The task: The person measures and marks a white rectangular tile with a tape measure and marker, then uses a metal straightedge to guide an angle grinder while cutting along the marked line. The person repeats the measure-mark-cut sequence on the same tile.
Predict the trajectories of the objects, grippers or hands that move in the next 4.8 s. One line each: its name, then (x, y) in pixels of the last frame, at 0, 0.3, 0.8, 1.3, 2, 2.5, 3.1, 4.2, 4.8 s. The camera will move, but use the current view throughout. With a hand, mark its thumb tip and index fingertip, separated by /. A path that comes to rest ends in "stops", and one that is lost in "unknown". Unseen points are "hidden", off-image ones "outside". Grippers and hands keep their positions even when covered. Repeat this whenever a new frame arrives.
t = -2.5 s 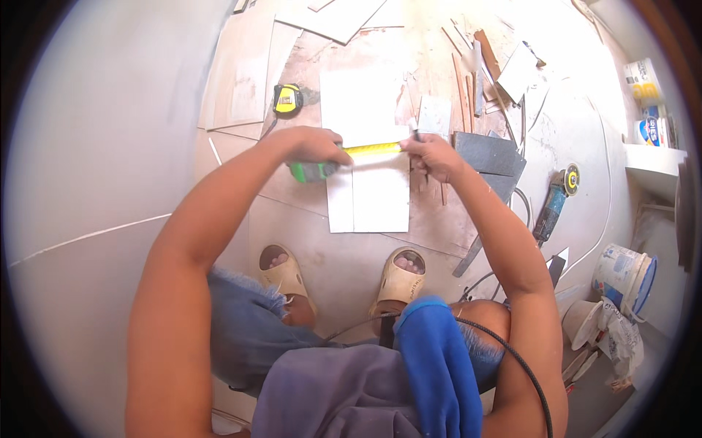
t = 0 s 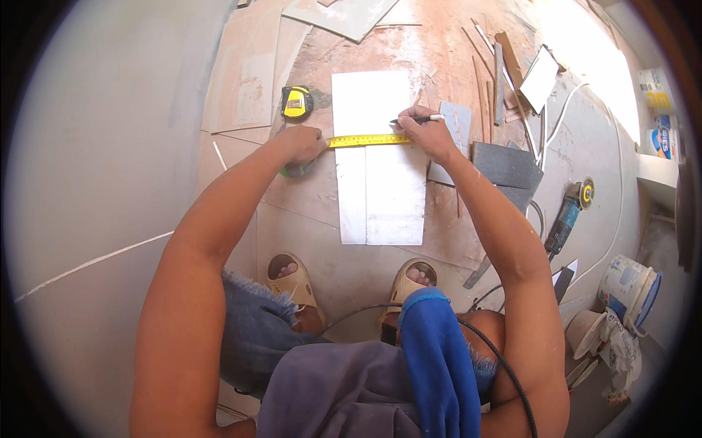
green and black tape measure: (296, 168) (295, 165) (296, 243) (295, 246) (293, 251) (292, 252) (292, 253) (288, 204) (290, 177)
black and white marker: (418, 119) (437, 117) (484, 127) (486, 149) (413, 223) (407, 227) (406, 229) (484, 149) (548, 181)
left hand: (327, 142)/(314, 141) (327, 142)/(314, 140) (333, 229)/(324, 226) unknown
right hand: (401, 119)/(400, 121) (421, 111)/(419, 113) (471, 120)/(465, 121) (471, 143)/(466, 142) (399, 230)/(400, 230) (394, 237)/(395, 236) (393, 238)/(395, 237) (478, 159)/(480, 161) (537, 185)/(537, 191)

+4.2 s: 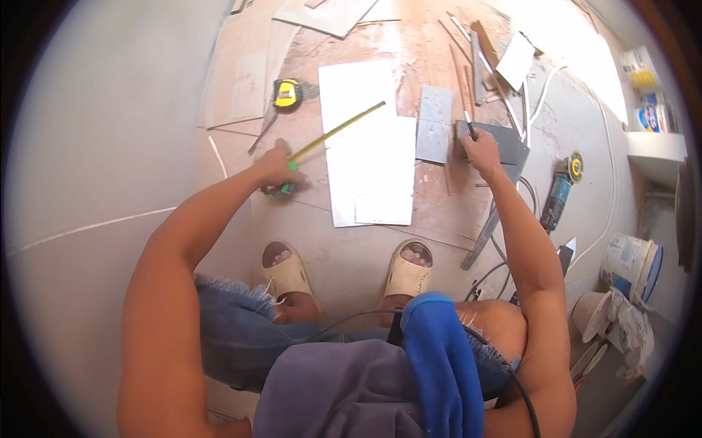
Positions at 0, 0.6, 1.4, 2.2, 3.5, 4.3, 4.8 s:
green and black tape measure: (281, 186) (283, 162) (275, 171) stops
black and white marker: (471, 127) (538, 156) (517, 154) (454, 149) (431, 154) (494, 320) (504, 343)
small white rectangular tile: (384, 172) (384, 172) (388, 174) (403, 141) (410, 137) stops
long metal straightedge: hidden hidden hidden hidden hidden (548, 302) (544, 316)
left hand: (304, 184)/(286, 152) (289, 175)/(276, 147) (343, 219)/(324, 204) (386, 194)/(370, 177) (351, 108)/(340, 91) (413, 219)/(418, 200) (415, 197)/(418, 178)
right hand: (465, 136)/(468, 140) (527, 162)/(527, 168) (507, 160)/(509, 168) (450, 161)/(456, 167) (433, 163)/(438, 164) (493, 319)/(489, 329) (500, 339)/(493, 339)

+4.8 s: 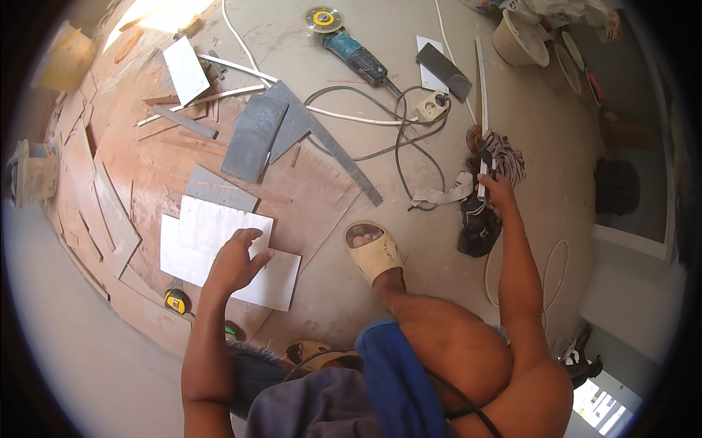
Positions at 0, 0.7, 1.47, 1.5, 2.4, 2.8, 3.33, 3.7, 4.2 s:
black and white marker: (490, 170) (346, 205) (318, 257) (319, 257) (320, 250) stops
long metal straightedge: (484, 109) (238, 137) (231, 255) (232, 254) (227, 245) stops
left hand: (268, 252)/(256, 234) (209, 245)/(208, 235) (225, 253)/(224, 255) (226, 252)/(224, 255) (230, 246)/(205, 247) stops
right hand: (481, 175)/(480, 179) (345, 240)/(327, 224) (326, 274)/(329, 265) (326, 273)/(331, 264) (323, 266)/(328, 256) stops

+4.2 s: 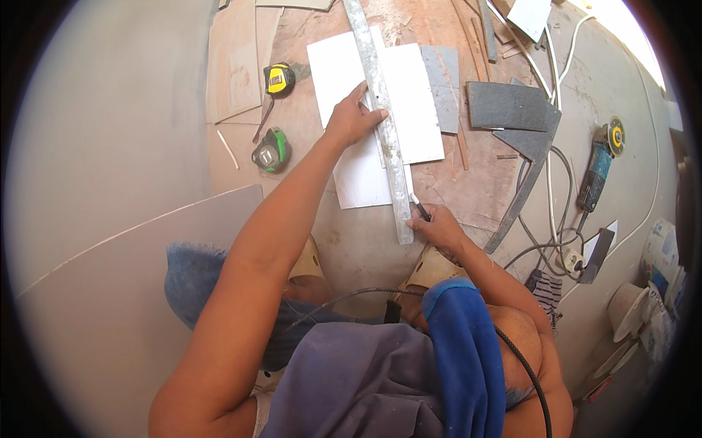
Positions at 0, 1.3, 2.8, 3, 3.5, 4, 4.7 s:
black and white marker: (421, 210) (422, 211) (394, 65) (398, 77) (426, 189) (466, 193) (459, 198)
small white rectangular tile: (405, 104) (405, 104) (405, 104) (405, 104) (405, 104) (405, 104) (449, 152)
long metal straightedge: (382, 112) (384, 114) (384, 113) (386, 113) (387, 115) (378, 112) (341, 113)
left hand: (386, 117)/(363, 87) (387, 117)/(363, 88) (388, 117)/(364, 87) (389, 117)/(365, 87) (390, 115)/(364, 85) (392, 115)/(357, 99) (454, 125)/(443, 102)
right hand: (411, 223)/(419, 226) (411, 223)/(422, 226) (390, 68)/(389, 58) (395, 83)/(395, 74) (424, 190)/(424, 189) (450, 149)/(457, 149) (505, 132)/(498, 136)

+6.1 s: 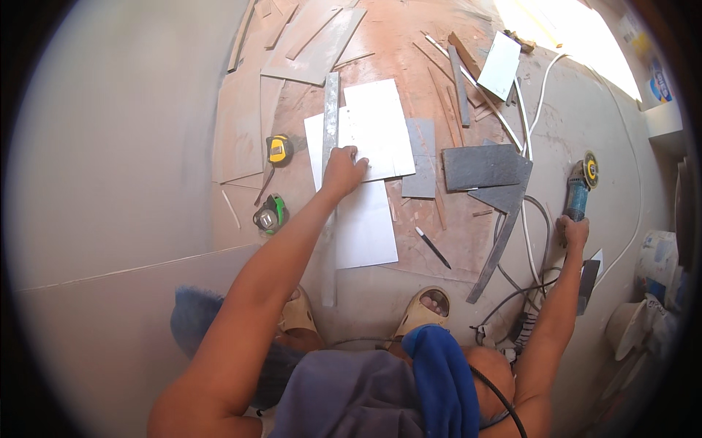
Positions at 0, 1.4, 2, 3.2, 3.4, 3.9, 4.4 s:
teal angle grinder: (578, 195) (358, 112) (360, 101) stops
left hand: (364, 163)/(353, 153) (369, 188)/(363, 165) (366, 187)/(358, 150) (373, 186)/(363, 149) stops
right hand: (564, 215)/(578, 218) (350, 147)/(373, 134) (355, 129)/(376, 115) stops

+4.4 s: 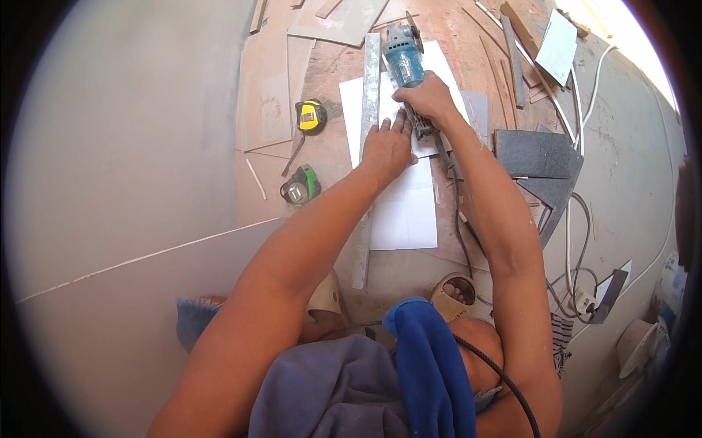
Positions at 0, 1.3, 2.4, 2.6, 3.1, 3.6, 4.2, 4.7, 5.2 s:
teal angle grinder: (406, 66) (408, 71) (411, 83) (413, 84) (413, 89) (414, 95) (418, 105) (421, 114) (424, 121)
right hand: (399, 97)/(421, 85) (401, 101)/(422, 92) (405, 114)/(426, 105) (406, 118)/(428, 108) (405, 121)/(427, 113) (407, 129)/(430, 120) (410, 140)/(434, 128) (413, 152)/(437, 137) (415, 159)/(439, 144)

